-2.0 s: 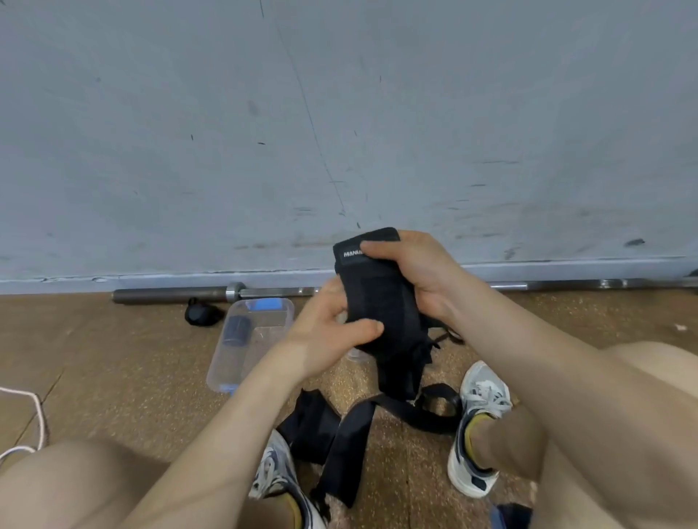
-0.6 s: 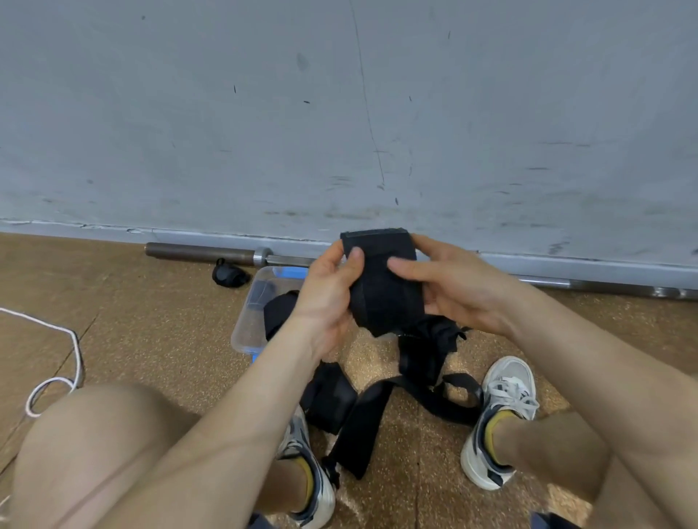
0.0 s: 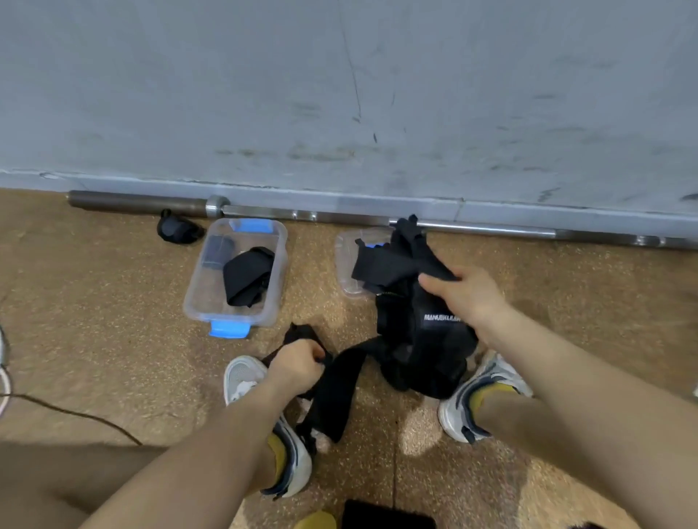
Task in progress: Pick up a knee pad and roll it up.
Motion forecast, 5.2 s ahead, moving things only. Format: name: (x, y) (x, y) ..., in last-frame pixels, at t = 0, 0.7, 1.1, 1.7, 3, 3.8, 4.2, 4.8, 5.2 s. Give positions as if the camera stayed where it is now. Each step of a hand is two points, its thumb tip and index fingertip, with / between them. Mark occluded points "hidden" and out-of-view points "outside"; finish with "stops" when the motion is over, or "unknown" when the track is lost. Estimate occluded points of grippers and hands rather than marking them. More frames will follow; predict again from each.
black wrap with white MANUEKLEAR label: (438, 316) (421, 329) (432, 291) (532, 323) (636, 229) hidden (510, 142) (516, 169) hidden
black wrap with yellow XUEYING label: (387, 265) (387, 265) (408, 260) (404, 255) (323, 79) (286, 264) (318, 152) (251, 90) (287, 110)
left hand: (324, 367)/(325, 356) (403, 311)/(392, 307) (397, 286)/(416, 261) (405, 218)/(418, 214) (264, 80)/(274, 90) (323, 39)/(344, 150) outside/(305, 73) outside outside/(227, 24)
right hand: (416, 283)/(419, 286) (424, 299)/(423, 304) (438, 256)/(421, 262) (448, 242)/(443, 259) (468, 165)/(518, 185) (513, 59)/(497, 77) (459, 99)/(450, 124) (497, 120)/(495, 142) outside/(424, 56)

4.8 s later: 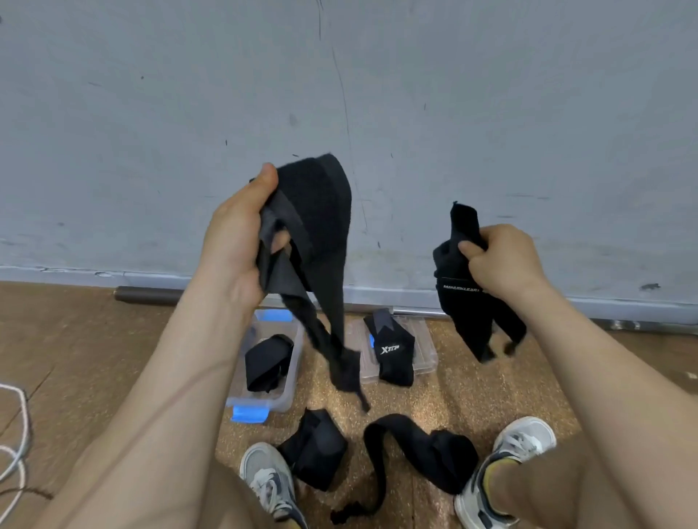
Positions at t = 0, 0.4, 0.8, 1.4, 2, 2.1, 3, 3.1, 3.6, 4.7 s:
black wrap with white MANUEKLEAR label: (469, 286) (420, 335) stops
black wrap with yellow XUEYING label: (308, 235) (332, 249) (377, 256) (355, 265) (368, 286) (359, 282) (366, 292) (374, 290) (376, 276) (371, 263)
left hand: (273, 169)/(279, 200) (312, 187)/(315, 223) (297, 205)/(323, 220) (347, 224)/(354, 225) (349, 211)/(362, 219) (346, 210)/(352, 214) (356, 218)/(340, 220) (363, 218)/(333, 220) (364, 226)/(358, 222) (368, 240)/(366, 200)
right hand: (464, 245)/(466, 257) (426, 202)/(412, 217) (414, 215)/(421, 208) (384, 236)/(373, 200) (384, 230)/(391, 172) (385, 228)/(392, 167) (377, 225)/(385, 170) (387, 221)/(393, 179) (389, 216)/(385, 198) (368, 258)/(360, 256)

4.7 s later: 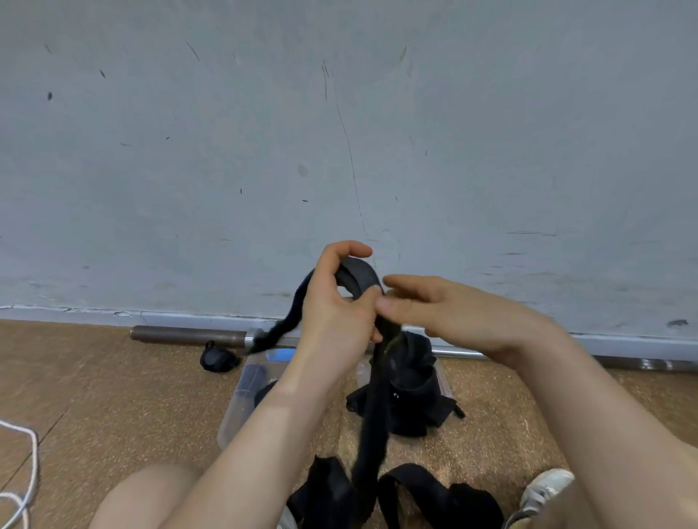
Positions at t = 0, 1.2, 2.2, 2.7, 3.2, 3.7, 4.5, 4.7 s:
black wrap with yellow XUEYING label: (373, 311) (390, 325) (395, 339) (383, 332) (377, 329) (363, 337) (384, 289) (365, 302)
left hand: (370, 288)/(367, 250) (380, 286)/(373, 271) (395, 311)/(389, 291) (384, 294)/(370, 272) (357, 274)/(360, 260) (354, 272)/(331, 265) (339, 332)/(342, 317) (345, 326)/(348, 304)
right hand: (370, 307)/(364, 303) (393, 294)/(378, 274) (400, 266)/(429, 229) (395, 306)/(388, 269) (397, 292)/(390, 300) (375, 300)/(360, 290) (377, 320)/(397, 249) (353, 331)/(378, 262)

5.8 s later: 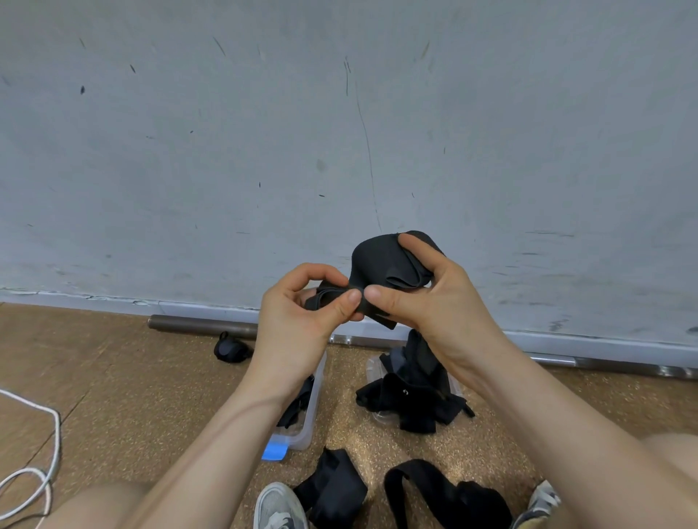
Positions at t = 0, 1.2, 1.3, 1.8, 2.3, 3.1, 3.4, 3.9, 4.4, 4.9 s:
left hand: (357, 294)/(349, 283) (359, 296)/(343, 288) (360, 297)/(344, 287) (366, 308)/(360, 287) (379, 302)/(361, 296) (362, 297)/(359, 301) (364, 306)/(362, 279) (366, 294)/(359, 292) (356, 293)/(349, 283) (362, 300)/(362, 291)
right hand: (362, 296)/(395, 235) (370, 285)/(399, 232) (368, 291)/(397, 236) (384, 297)/(390, 257) (383, 300)/(402, 243) (367, 314)/(388, 244) (383, 300)/(396, 243) (382, 304)/(396, 245) (375, 298)/(390, 244) (385, 292)/(395, 248)

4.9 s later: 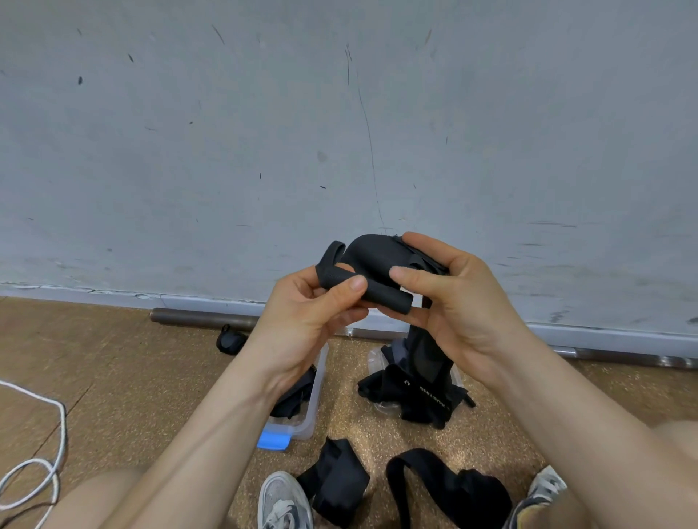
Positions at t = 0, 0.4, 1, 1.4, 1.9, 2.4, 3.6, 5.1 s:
black wrap with yellow XUEYING label: (378, 270) (373, 275) (370, 274) (375, 259) (373, 284) (383, 273) (385, 273) (391, 307)
left hand: (365, 289)/(366, 279) (366, 290)/(355, 289) (352, 280)/(331, 269) (361, 283)/(334, 222) (360, 276)/(354, 273) (365, 290)/(343, 276) (359, 271)/(348, 257) (367, 309)/(365, 286)
right hand: (388, 281)/(397, 238) (379, 297)/(391, 243) (369, 304)/(381, 243) (382, 290)/(385, 239) (403, 268)/(388, 253) (367, 322)/(384, 229) (404, 274)/(382, 247) (405, 261)/(378, 262)

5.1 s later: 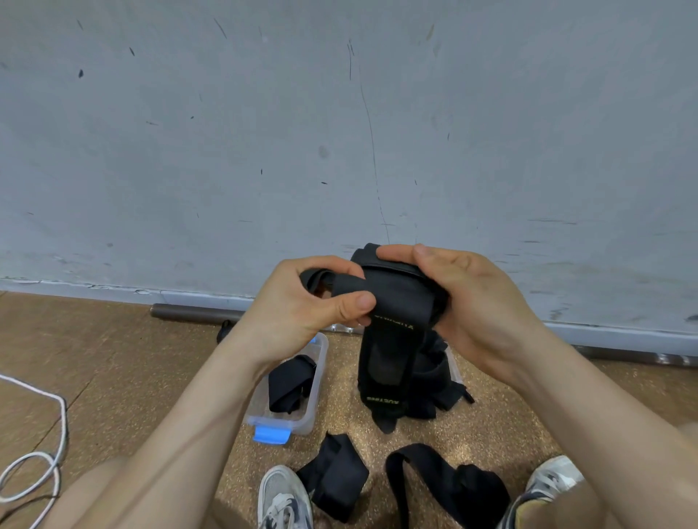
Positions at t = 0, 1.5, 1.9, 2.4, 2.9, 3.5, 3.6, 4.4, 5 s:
black wrap with yellow XUEYING label: (393, 300) (389, 317) (408, 297) (416, 293) (407, 299) (395, 286) (392, 282) (418, 291) (403, 261)
left hand: (369, 302)/(367, 279) (372, 284)/(356, 272) (406, 327)/(396, 289) (403, 299)/(391, 285) (395, 284)/(380, 279) (384, 271)/(385, 270) (380, 264)/(385, 269) (404, 268)/(386, 298) (386, 249)/(383, 233)
right hand: (407, 255)/(380, 255) (390, 312)/(380, 275) (411, 286)/(408, 253) (416, 287)/(412, 244) (407, 293)/(399, 266) (414, 265)/(395, 275) (411, 272)/(399, 269) (414, 280)/(416, 246) (452, 244)/(453, 217)

